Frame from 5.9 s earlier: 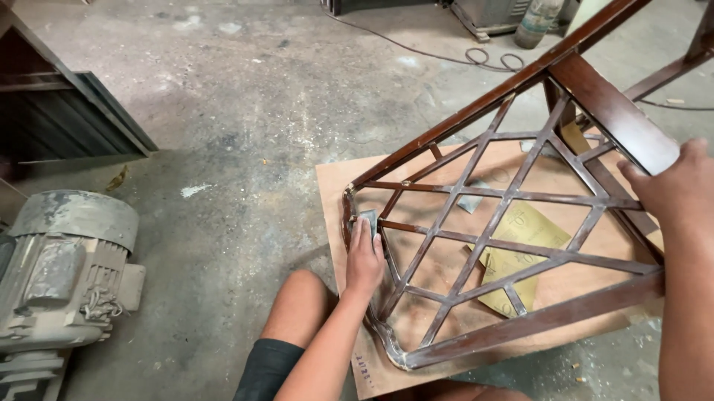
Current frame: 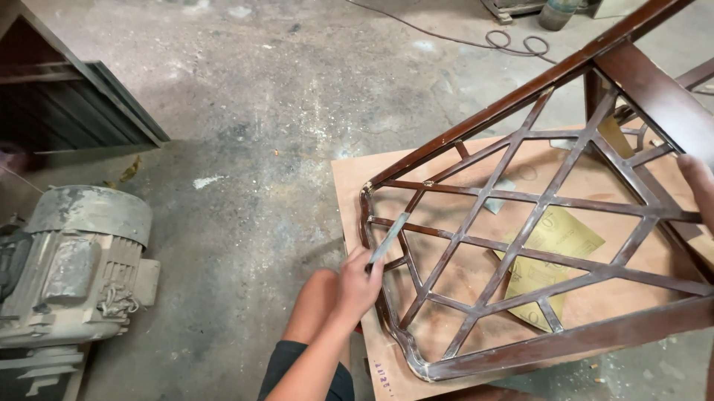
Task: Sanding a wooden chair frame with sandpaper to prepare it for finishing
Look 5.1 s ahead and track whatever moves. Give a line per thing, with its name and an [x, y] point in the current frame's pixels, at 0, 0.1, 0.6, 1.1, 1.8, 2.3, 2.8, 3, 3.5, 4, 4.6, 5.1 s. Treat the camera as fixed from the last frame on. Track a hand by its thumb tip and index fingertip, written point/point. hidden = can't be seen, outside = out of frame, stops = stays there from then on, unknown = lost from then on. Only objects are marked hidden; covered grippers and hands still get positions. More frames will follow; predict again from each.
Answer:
folded grey sandpaper: [388, 238] [385, 244] [407, 219] [400, 254] [388, 268] [382, 271] [443, 394] outside outside outside outside outside
left hand: [380, 255]/[382, 262] [378, 262]/[384, 268] [352, 240]/[351, 237] [367, 245]/[350, 226] [369, 246]/[351, 225] [370, 247]/[353, 225] [396, 262]/[387, 258] [395, 267]/[393, 260] [391, 273]/[392, 265] [391, 272]/[386, 263] [382, 271]/[389, 262] [381, 287]/[387, 270]

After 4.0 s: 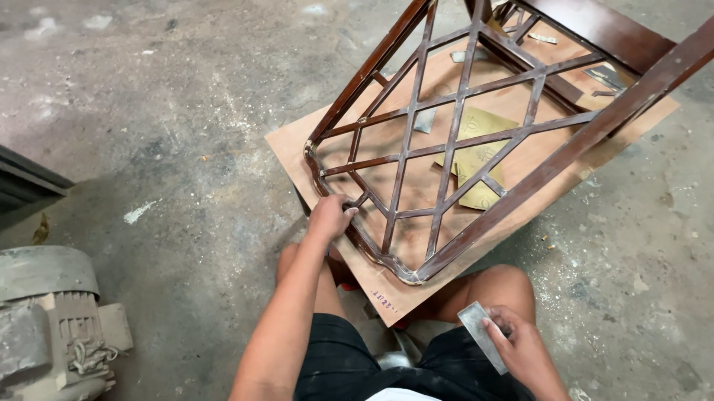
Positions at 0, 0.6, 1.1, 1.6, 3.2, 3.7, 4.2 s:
folded grey sandpaper: [482, 335] [459, 324] [427, 310] [371, 279] [389, 298] stops
left hand: [357, 211]/[350, 206] [349, 213]/[352, 203] [353, 223]/[352, 207] [379, 299]/[371, 266] [392, 320]/[399, 291] unknown
right hand: [484, 321]/[483, 315] [463, 314]/[462, 310] [432, 302]/[430, 295] [380, 282]/[380, 271] [475, 151]/[504, 105] unknown

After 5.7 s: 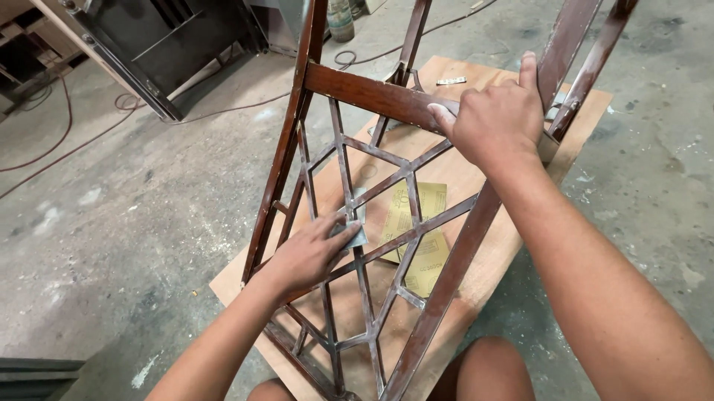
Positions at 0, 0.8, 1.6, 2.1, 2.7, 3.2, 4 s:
folded grey sandpaper: [353, 234] [347, 225] [349, 232] [348, 229] [348, 232] [346, 220] [353, 207]
left hand: [344, 246]/[359, 222] [326, 236]/[358, 217] [325, 243]/[358, 222] [328, 244]/[354, 220] [329, 249]/[350, 220] [328, 238]/[353, 209] [356, 218]/[357, 186]

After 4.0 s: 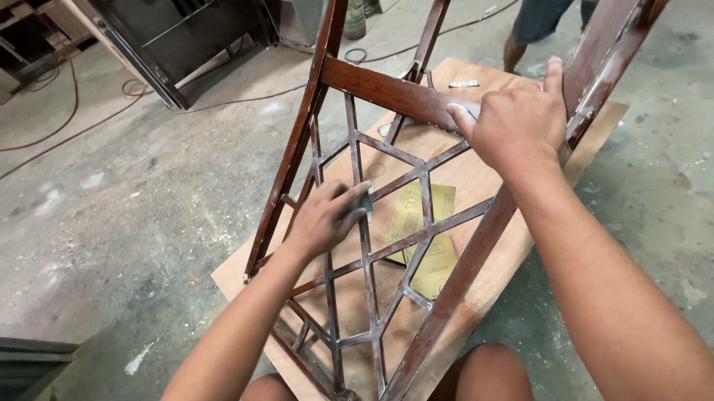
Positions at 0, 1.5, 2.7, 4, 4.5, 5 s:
folded grey sandpaper: [364, 204] [370, 185] [413, 180] hidden hidden [413, 215]
left hand: [366, 215]/[369, 183] [383, 200]/[371, 182] [391, 207]/[407, 178] [379, 191]/[372, 198] [411, 198]/[404, 196] [420, 231]/[416, 189]
right hand: [447, 107]/[502, 121] [454, 105]/[495, 110] [451, 106]/[494, 111] [456, 100]/[492, 114] [482, 113]/[491, 121] [457, 114]/[504, 121]

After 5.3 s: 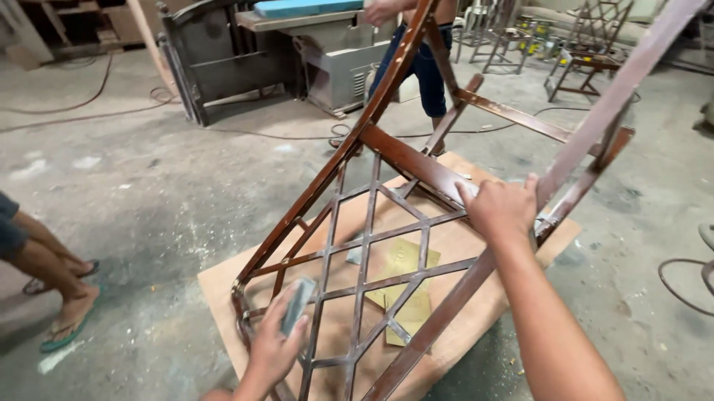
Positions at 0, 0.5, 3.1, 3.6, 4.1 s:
folded grey sandpaper: [297, 305] [232, 364] [277, 315] [268, 313] [259, 305]
left hand: [306, 317]/[297, 281] [241, 377]/[230, 364] [287, 320]/[273, 307] [309, 320]/[264, 305] [303, 317]/[265, 299]

